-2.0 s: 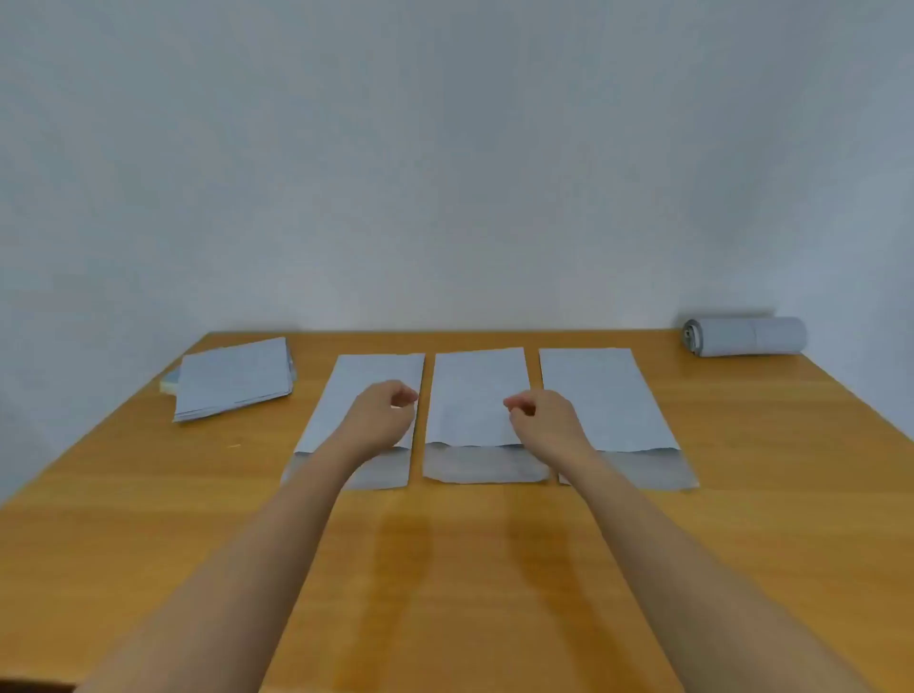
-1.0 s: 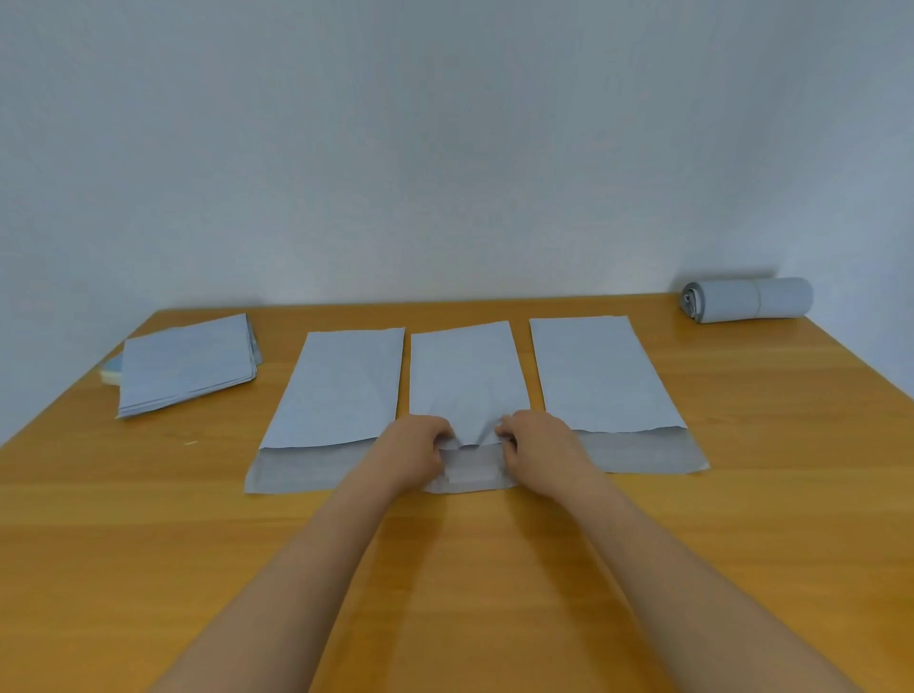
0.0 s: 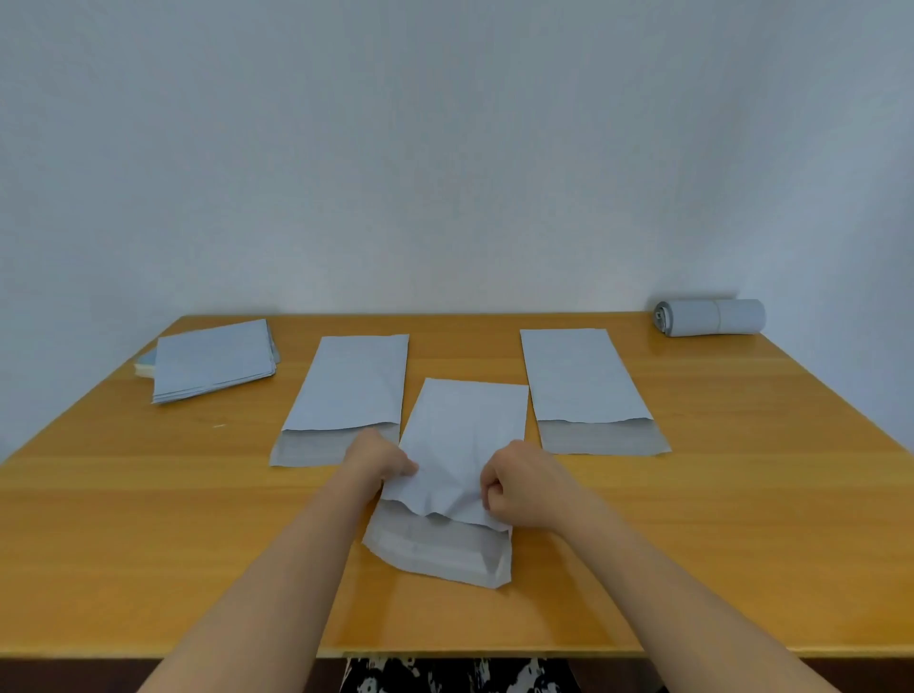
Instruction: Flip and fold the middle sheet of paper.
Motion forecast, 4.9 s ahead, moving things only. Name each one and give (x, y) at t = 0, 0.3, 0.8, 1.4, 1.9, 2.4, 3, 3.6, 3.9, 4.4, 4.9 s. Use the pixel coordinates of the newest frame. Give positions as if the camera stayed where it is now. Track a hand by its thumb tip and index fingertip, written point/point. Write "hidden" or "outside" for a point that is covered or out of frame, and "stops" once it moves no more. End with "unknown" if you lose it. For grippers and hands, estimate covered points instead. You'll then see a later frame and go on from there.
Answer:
light gray plastic mailer envelope: (456, 472) (436, 466) (420, 414) (460, 339) (464, 389) (472, 472) (472, 475) (472, 484) (475, 490) (477, 499) (474, 504)
left hand: (421, 464)/(376, 446) (385, 442)/(386, 432) (364, 376)/(387, 366) (385, 328)/(329, 290) (431, 406)/(426, 399) (413, 418)/(418, 413) (466, 422)/(465, 399) (464, 440)/(452, 414) (467, 449)/(451, 421) (438, 406)/(441, 409) (417, 414)/(408, 403)
right hand: (507, 489)/(500, 505) (491, 431)/(460, 427) (458, 383)/(457, 333) (511, 340)/(512, 360) (516, 373)/(519, 377) (517, 431)/(524, 414) (472, 423)/(470, 405) (477, 439)/(484, 413) (480, 446)/(495, 417) (497, 414)/(496, 401) (501, 405)/(510, 392)

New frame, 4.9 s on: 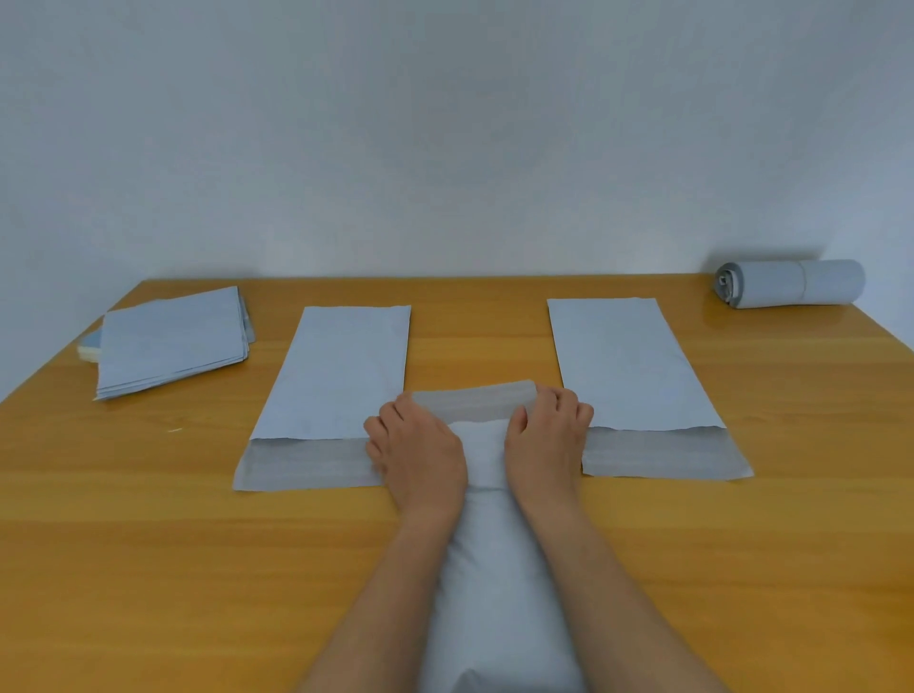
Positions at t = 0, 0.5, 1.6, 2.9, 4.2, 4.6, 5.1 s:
left hand: (420, 419)/(409, 402) (438, 407)/(423, 423) (418, 423)/(418, 425) (408, 428)/(424, 427) (451, 438)/(431, 432) stops
right hand: (526, 406)/(538, 388) (517, 400)/(544, 381) (543, 417)/(541, 422) (552, 425)/(536, 420) (561, 385)/(575, 427) (546, 418)/(562, 440) (543, 426)/(562, 437)

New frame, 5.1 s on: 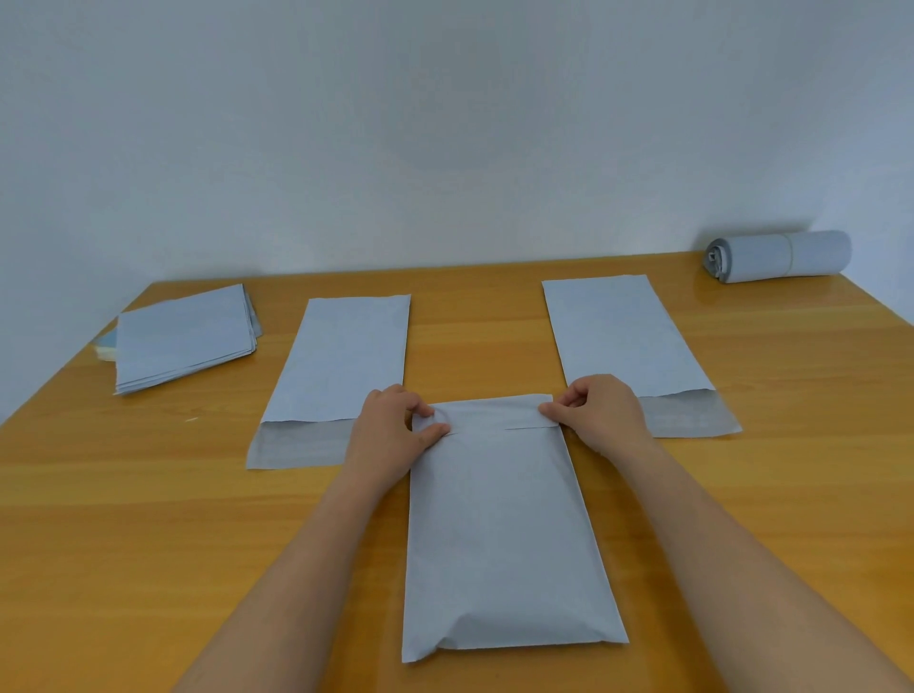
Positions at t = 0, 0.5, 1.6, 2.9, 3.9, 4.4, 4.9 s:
left hand: (449, 417)/(434, 410) (422, 387)/(425, 389) (463, 421)/(466, 414) (448, 422)/(450, 429) (497, 419)/(486, 385) (508, 417)/(505, 380) (517, 420)/(524, 380)
right hand: (539, 401)/(557, 410) (541, 403)/(557, 410) (517, 389)/(513, 375) (469, 413)/(458, 400) (516, 414)/(503, 393) (547, 406)/(534, 391) (557, 411)/(552, 400)

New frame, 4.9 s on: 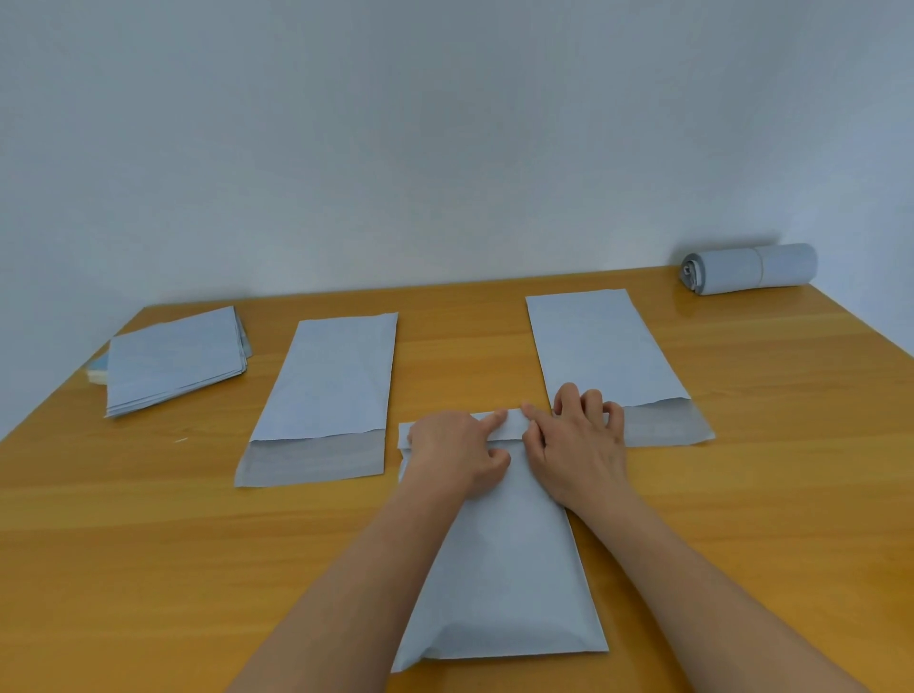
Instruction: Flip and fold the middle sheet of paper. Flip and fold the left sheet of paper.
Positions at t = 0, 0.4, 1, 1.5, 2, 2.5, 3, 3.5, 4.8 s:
light gray plastic mailer envelope: (491, 527) (492, 527) (494, 528) (495, 527) (490, 528) (489, 528) (488, 532) (492, 532) (490, 416)
left hand: (500, 432)/(507, 394) (501, 433)/(506, 395) (502, 435)/(506, 396) (502, 437)/(507, 398) (487, 445)/(452, 432) (456, 438)/(413, 467) (410, 409)/(408, 406) (431, 407)/(431, 408) (462, 413)/(441, 415)
right hand: (539, 423)/(535, 412) (541, 420)/(552, 422) (537, 418)/(549, 431) (528, 401)/(535, 408) (523, 432)/(514, 438) (524, 440)/(518, 445) (526, 399)/(510, 397) (474, 396)/(468, 372) (546, 443)/(545, 437)

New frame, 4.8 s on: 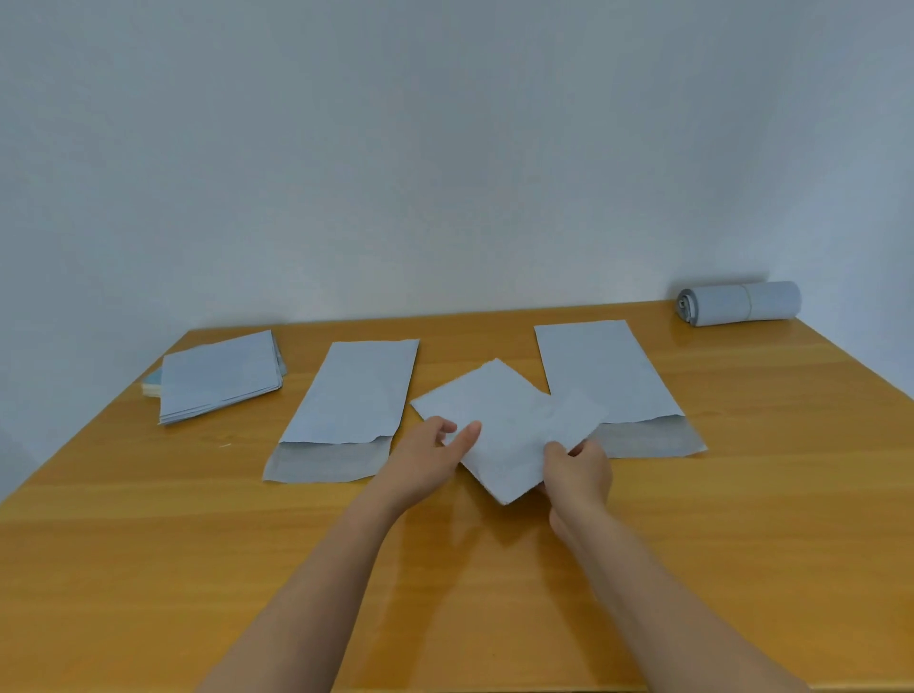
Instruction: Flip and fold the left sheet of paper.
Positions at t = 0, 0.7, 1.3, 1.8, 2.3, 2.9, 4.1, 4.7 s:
light gray plastic mailer envelope: (503, 424) (476, 436) (479, 436) (478, 437) (470, 433) (479, 435) stops
left hand: (479, 418)/(459, 424) (470, 484)/(451, 448) (456, 498)/(446, 465) (448, 500)/(442, 480) (425, 499)/(428, 494) (432, 504)/(423, 500) (439, 505)/(440, 505) (438, 511)/(438, 512)
right hand: (552, 450)/(551, 445) (517, 448)/(528, 467) (527, 475)/(520, 454) (515, 479)/(504, 463) (493, 482)/(474, 475) (449, 500)/(450, 491) (450, 497)/(450, 497) (457, 495)/(457, 497)

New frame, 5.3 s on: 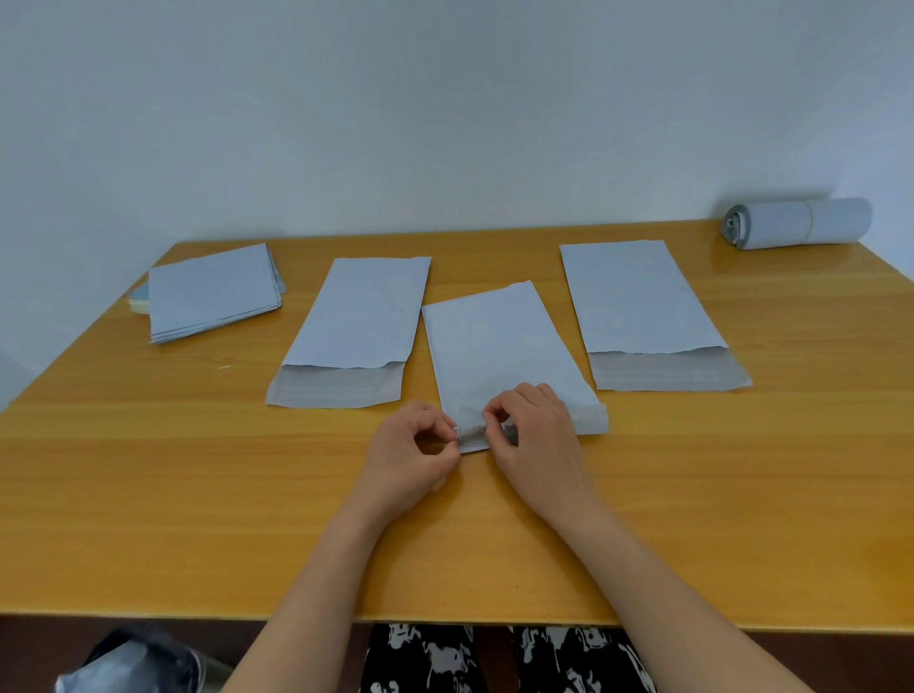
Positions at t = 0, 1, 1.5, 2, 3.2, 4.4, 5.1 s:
left hand: (456, 443)/(455, 445) (457, 443)/(458, 445) (465, 435)/(451, 424) (472, 440)/(481, 430) (494, 427)/(477, 427) stops
right hand: (487, 414)/(487, 418) (503, 403)/(505, 406) (518, 394)/(517, 402) (520, 387)/(527, 394) (638, 365)/(633, 367) (769, 392)/(765, 376) (722, 386)/(721, 345)

